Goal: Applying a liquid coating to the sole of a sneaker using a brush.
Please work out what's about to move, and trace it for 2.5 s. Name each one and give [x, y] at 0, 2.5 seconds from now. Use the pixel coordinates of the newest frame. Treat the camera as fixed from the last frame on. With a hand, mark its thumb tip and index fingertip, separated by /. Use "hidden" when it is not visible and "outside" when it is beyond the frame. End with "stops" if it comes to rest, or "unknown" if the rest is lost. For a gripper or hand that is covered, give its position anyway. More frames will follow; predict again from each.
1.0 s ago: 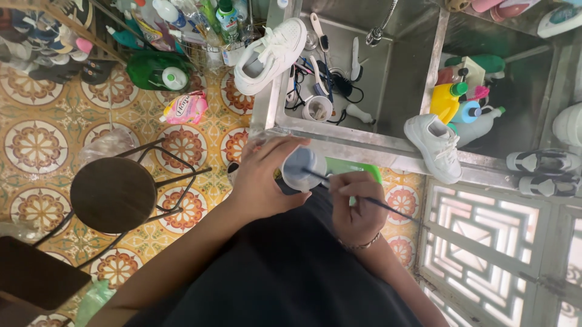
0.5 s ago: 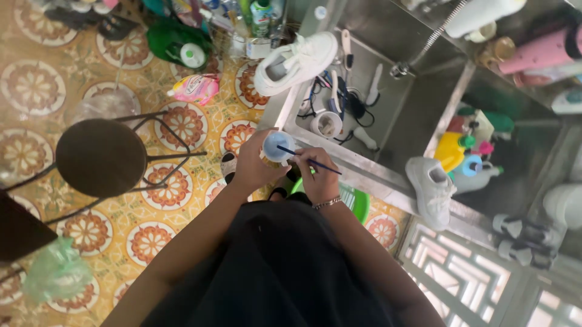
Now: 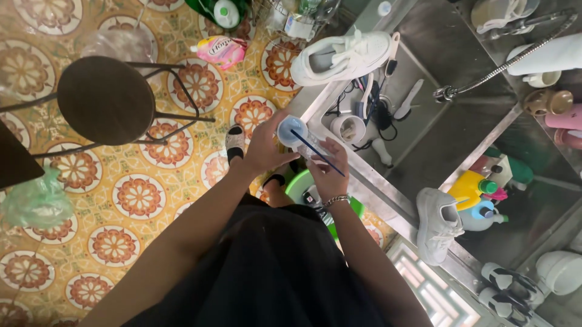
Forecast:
left hand: [297, 157]/[287, 109] [5, 87]/[2, 75]
right hand: [309, 162]/[327, 141] outside

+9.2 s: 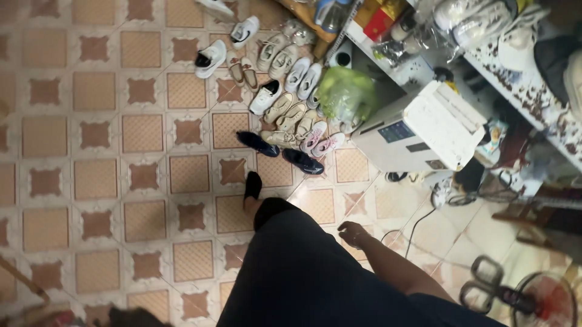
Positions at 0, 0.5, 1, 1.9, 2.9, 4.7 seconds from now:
right hand: [340, 233]/[340, 230] [281, 151]/[283, 147] [234, 227]/[235, 232] [173, 221]/[180, 226] [305, 183]/[307, 184] [310, 115]/[322, 116]

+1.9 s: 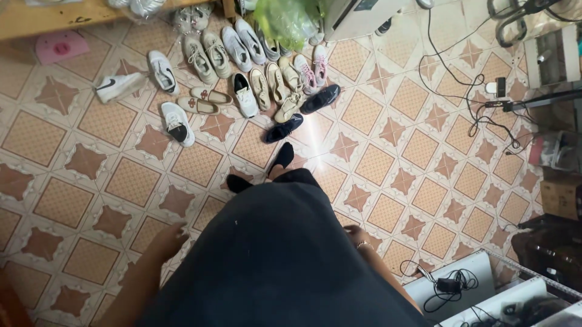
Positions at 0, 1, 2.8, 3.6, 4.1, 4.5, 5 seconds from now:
white sneaker with black swoosh: [121, 87] [121, 87] hidden [145, 76] [149, 102] [186, 121] hidden
white sneaker with black swoosh: [163, 72] [163, 72] [163, 72] [157, 71] [167, 113] [188, 135] [331, 134]
pair of grey and white sneakers: [269, 42] [269, 42] [274, 43] [261, 50] [302, 96] [377, 204] [441, 222]
left hand: [188, 236]/[186, 223] [255, 182]/[238, 179] unknown
right hand: [342, 230]/[345, 227] [378, 111]/[377, 110] [281, 63]/[289, 52] [267, 91]/[274, 84] [278, 134]/[297, 131] [345, 229]/[354, 230] [427, 235]/[416, 239]

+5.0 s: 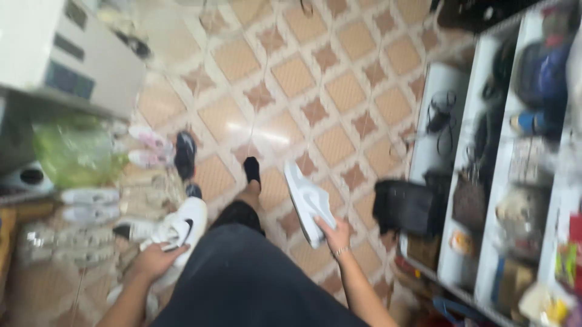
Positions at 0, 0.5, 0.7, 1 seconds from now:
white sneaker with black swoosh: [182, 232] [174, 152] [166, 121] [180, 50]
pair of grey and white sneakers: [309, 203] [369, 115] [350, 11] outside
left hand: [185, 248]/[168, 247] [180, 137]/[178, 142] [175, 92]/[154, 103] outside/[173, 14]
right hand: [317, 220]/[319, 224] [359, 123]/[369, 126] [344, 37]/[362, 32] outside

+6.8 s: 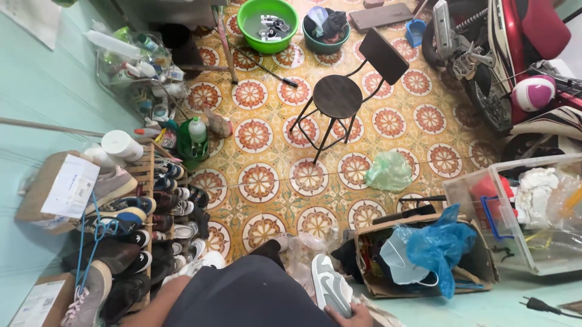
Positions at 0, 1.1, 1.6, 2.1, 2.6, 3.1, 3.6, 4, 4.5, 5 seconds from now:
white sneaker with black swoosh: hidden [199, 111] hidden hidden hidden outside outside outside outside outside
white sneaker with black swoosh: [202, 267] [220, 88] [214, 74] [212, 77] outside outside outside outside outside outside
pair of grey and white sneakers: [332, 286] [325, 96] [323, 82] [321, 71] hidden hidden hidden hidden hidden hidden
left hand: [197, 288]/[191, 289] [220, 111]/[207, 118] [217, 98]/[215, 106] [211, 101]/[219, 97] [199, 19]/[198, 38] outside/[210, 5] outside outside outside outside
right hand: [327, 309]/[341, 304] [319, 112]/[333, 107] unknown

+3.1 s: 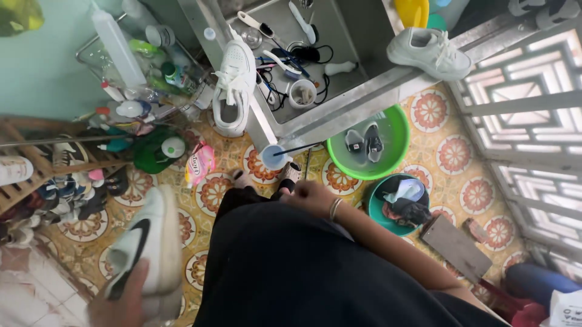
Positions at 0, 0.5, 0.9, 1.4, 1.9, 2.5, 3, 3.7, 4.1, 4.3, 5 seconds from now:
thin blue paintbrush: [298, 148] [298, 148] [298, 148] [298, 148] [298, 148] [295, 147] [293, 154] [354, 152] [355, 155] [364, 151] [365, 156]
white sneaker with black swoosh: [162, 295] [150, 170] [152, 189] [153, 190] [200, 178] [195, 181] [208, 183] [235, 147] [265, 143] [266, 146] [264, 154]
white sneaker with black swoosh: [145, 245] [217, 184] [402, 147] [377, 110] [377, 110] [370, 113] stops
left hand: [145, 262]/[136, 264] [215, 266]/[189, 247] [145, 232]/[116, 188] [156, 227]/[135, 230] [220, 217]/[202, 206] [212, 213]/[191, 188] [205, 214]/[197, 194] [218, 173]/[222, 155] [243, 174]/[247, 151] [244, 177]/[248, 152] [240, 186]/[244, 161]
right hand: [284, 197]/[299, 198] [208, 224]/[245, 149] [389, 187]/[389, 143] [367, 125]/[379, 113] [363, 123]/[381, 118] [287, 151]/[286, 142] [286, 154]/[286, 151] [380, 142]/[376, 140] [374, 142]/[373, 149] [381, 140]/[380, 146] [376, 148]/[377, 153]

